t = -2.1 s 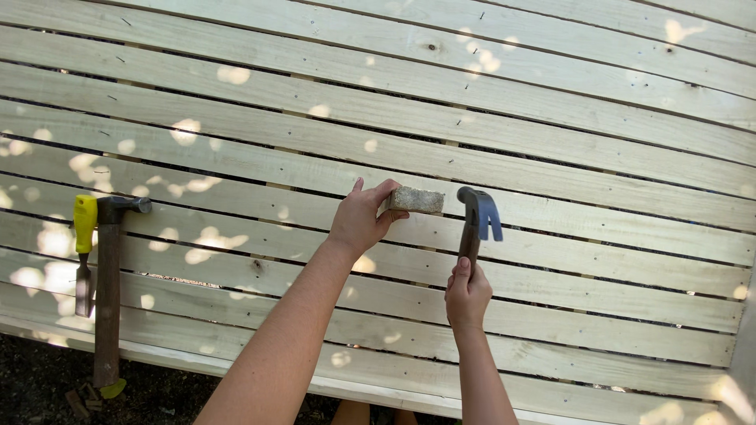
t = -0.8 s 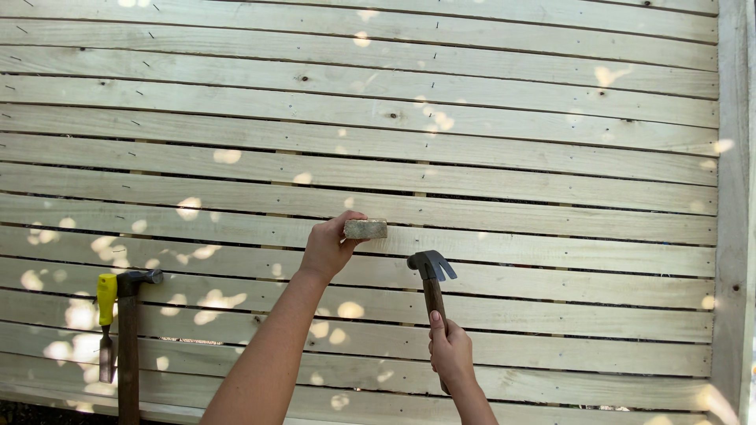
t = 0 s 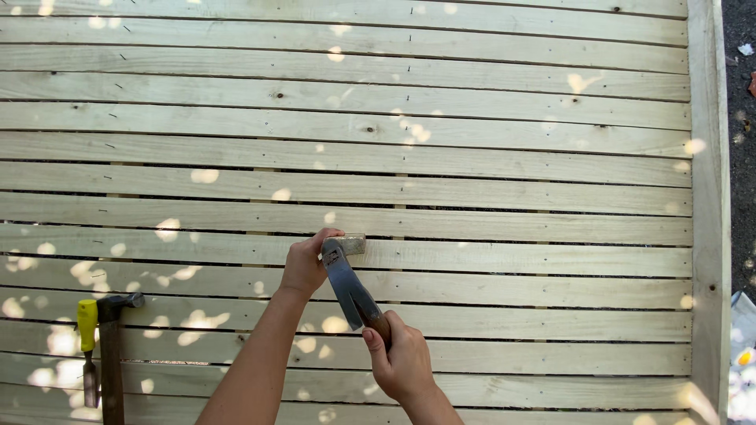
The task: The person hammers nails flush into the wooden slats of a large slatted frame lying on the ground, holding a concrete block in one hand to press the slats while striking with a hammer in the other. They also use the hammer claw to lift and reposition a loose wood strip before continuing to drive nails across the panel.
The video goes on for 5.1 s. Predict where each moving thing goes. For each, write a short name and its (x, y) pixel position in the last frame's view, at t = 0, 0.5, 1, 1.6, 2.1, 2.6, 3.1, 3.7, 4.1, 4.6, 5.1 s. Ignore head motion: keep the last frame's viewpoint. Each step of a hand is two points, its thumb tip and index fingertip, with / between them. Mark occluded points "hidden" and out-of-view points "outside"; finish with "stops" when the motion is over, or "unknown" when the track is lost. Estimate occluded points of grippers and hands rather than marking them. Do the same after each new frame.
claw hammer with dark wooden handle: (359, 300) (372, 315) (417, 295) (419, 279) (442, 272) (444, 263) (440, 265) (453, 278) (439, 288) (419, 255) (422, 284)
tapered wooden wedge block: (351, 246) (336, 248) (345, 247) (350, 245) (357, 243) (355, 243) (365, 242) stops
right hand: (364, 327)/(379, 339) (383, 343)/(391, 346) (411, 318)/(407, 334) (419, 303)/(414, 316) (440, 302)/(429, 319) (443, 291)/(433, 305) (439, 298)/(429, 315) (452, 307)/(440, 327) (440, 307)/(436, 326) (417, 278)/(416, 293) (419, 305)/(416, 312)

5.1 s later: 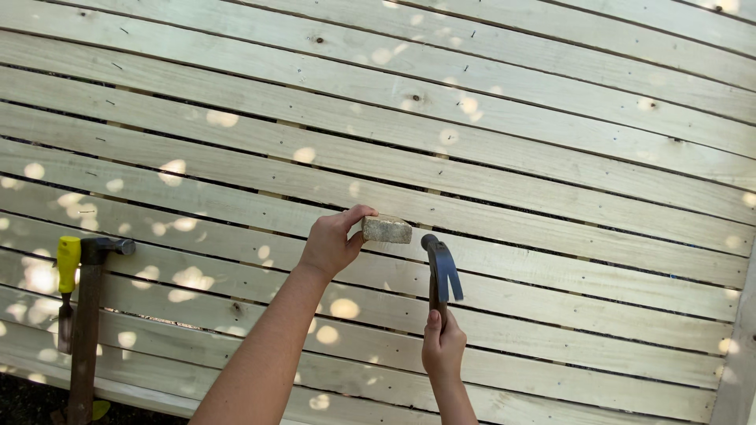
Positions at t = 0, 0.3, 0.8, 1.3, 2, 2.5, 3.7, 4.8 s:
claw hammer with dark wooden handle: (439, 283) (433, 266) (434, 283) (432, 288) (412, 264) (463, 289) (568, 324) (443, 247)
tapered wooden wedge block: (386, 230) (382, 232) (373, 216) (368, 203) (377, 196) (371, 192) (377, 175) (368, 159)
left hand: (364, 231)/(373, 212) (363, 232)/(372, 215) (370, 224)/(371, 204) (360, 202)/(370, 185) (376, 198)/(377, 180) (366, 195)/(368, 178) (375, 184)/(369, 167) (364, 164)/(366, 146)
right hand: (434, 306)/(428, 311) (433, 290)/(419, 314) (430, 303)/(422, 328) (433, 305)/(425, 331) (405, 293)/(402, 306) (455, 314)/(439, 334) (504, 323)/(493, 286) (438, 265)/(429, 292)

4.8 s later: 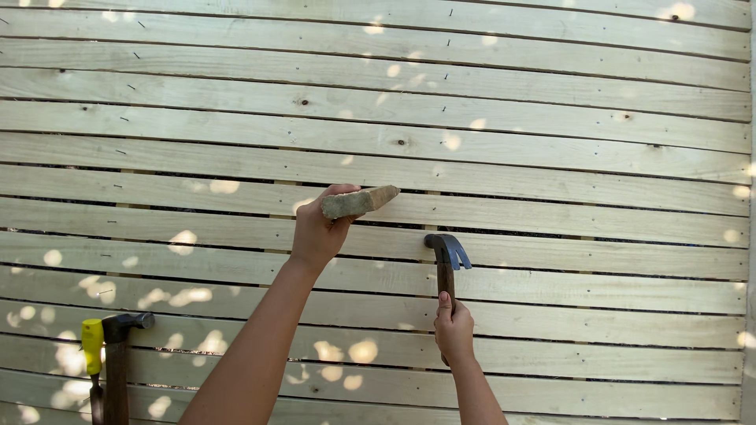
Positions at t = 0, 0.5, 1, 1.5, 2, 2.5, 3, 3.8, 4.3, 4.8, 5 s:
claw hammer with dark wooden handle: (445, 272) (463, 268) (414, 223) (409, 235) (539, 282) (397, 248) (459, 250) (460, 284) (477, 321) (508, 293) (508, 291)
tapered wooden wedge block: (360, 202) (360, 193) (365, 182) (358, 187) (364, 192) (348, 196) (360, 200) (375, 193) (223, 163) (386, 159) (371, 173)
left hand: (357, 209)/(357, 192) (362, 195)/(362, 182) (364, 194)/(362, 177) (363, 195)/(356, 180) (361, 201)/(359, 184) (355, 202)/(356, 184) (356, 204)/(357, 185) (355, 248)/(319, 221) (206, 133)/(192, 137) (411, 154)/(378, 149) (409, 173)/(375, 168)
right hand: (443, 290)/(438, 317) (466, 284)/(453, 313) (413, 249)/(407, 268) (416, 269)/(410, 291) (536, 310)/(501, 323) (398, 274)/(400, 287) (458, 279)/(444, 295) (452, 307)/(452, 329) (460, 342)/(462, 355) (484, 317)/(484, 336) (485, 314)/(483, 332)

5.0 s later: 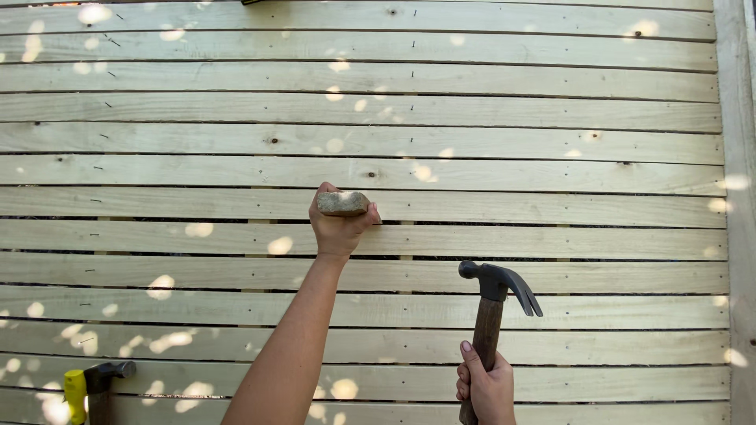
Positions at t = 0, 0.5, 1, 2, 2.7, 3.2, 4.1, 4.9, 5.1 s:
claw hammer with dark wooden handle: (489, 314) (514, 250) (488, 253) (484, 260) (440, 270) (507, 290) (445, 280) (447, 260) (499, 272)
tapered wooden wedge block: (344, 204) (386, 207) (398, 210) stops
left hand: (378, 206)/(345, 202) (415, 207)/(383, 206) (419, 216)/(388, 208) (420, 221)/(390, 209) (420, 224)/(389, 211) (419, 219)/(389, 211) (392, 227)/(383, 204) stops
right hand: (467, 339)/(466, 357) (505, 307)/(485, 315) (476, 299)/(458, 313) (477, 304)/(451, 311) (438, 288)/(434, 312) (472, 322)/(448, 316) (446, 305)/(440, 322) (446, 280)/(437, 298) (472, 308)/(454, 301)

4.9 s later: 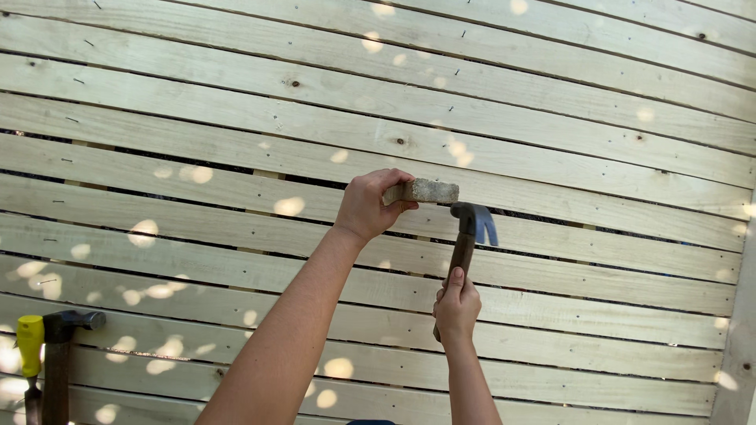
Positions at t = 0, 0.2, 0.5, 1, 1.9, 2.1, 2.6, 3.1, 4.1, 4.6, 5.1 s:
claw hammer with dark wooden handle: (463, 249) (529, 271) (448, 242) (443, 260) (449, 284) (441, 280) (453, 279) (452, 268) (461, 295) stops
tapered wooden wedge block: (424, 192) (424, 193) (418, 194) (389, 195) (96, 183) (187, 231) (318, 260) (348, 271) (341, 266) stops
left hand: (420, 203)/(413, 179) (418, 205)/(412, 181) (415, 206)/(406, 185) (386, 203)/(393, 182) (31, 179)/(22, 177) (180, 232)/(131, 223) (354, 267)/(318, 258) (374, 267)/(334, 259) (333, 315)/(310, 285) stops
right hand: (461, 271)/(445, 287) (495, 305)/(470, 294) (444, 265)/(435, 288) (443, 276)/(434, 304) (454, 293)/(444, 326) (442, 288)/(435, 322) (446, 307)/(449, 297) (462, 283)/(461, 286) (461, 316)/(484, 301) (464, 311)/(487, 298) (464, 310)/(487, 298)

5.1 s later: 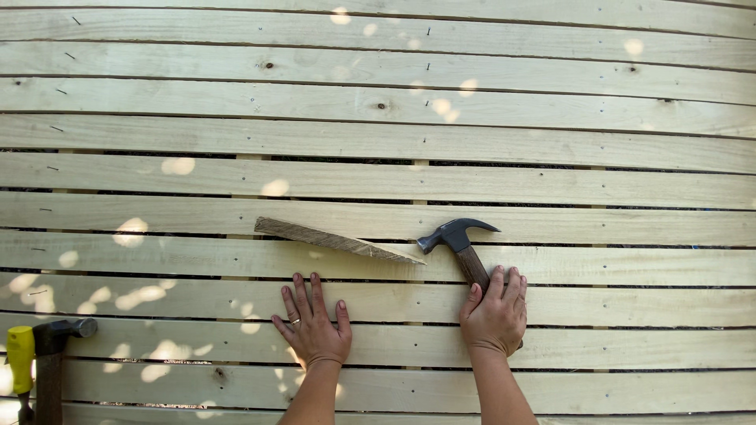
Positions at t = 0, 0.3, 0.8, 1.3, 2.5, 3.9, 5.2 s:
claw hammer with dark wooden handle: (470, 263) (470, 263) (466, 268) (460, 239) (471, 236) (453, 87) (446, 80)
tapered wooden wedge block: (335, 241) (335, 241) (335, 241) (314, 160) (396, 90) (396, 95) (397, 102)
left hand: (340, 302)/(312, 273) (339, 305)/(312, 277) (326, 268)/(290, 270) (304, 166)/(281, 155) (393, 117)/(383, 97) (404, 119)/(391, 101) (395, 125)/(389, 109)
right hand: (478, 283)/(500, 268) (475, 288)/(497, 273) (462, 295)/(485, 279) (452, 264)/(475, 258) (460, 270)/(463, 259) (453, 149)/(478, 140) (452, 145)/(472, 141)

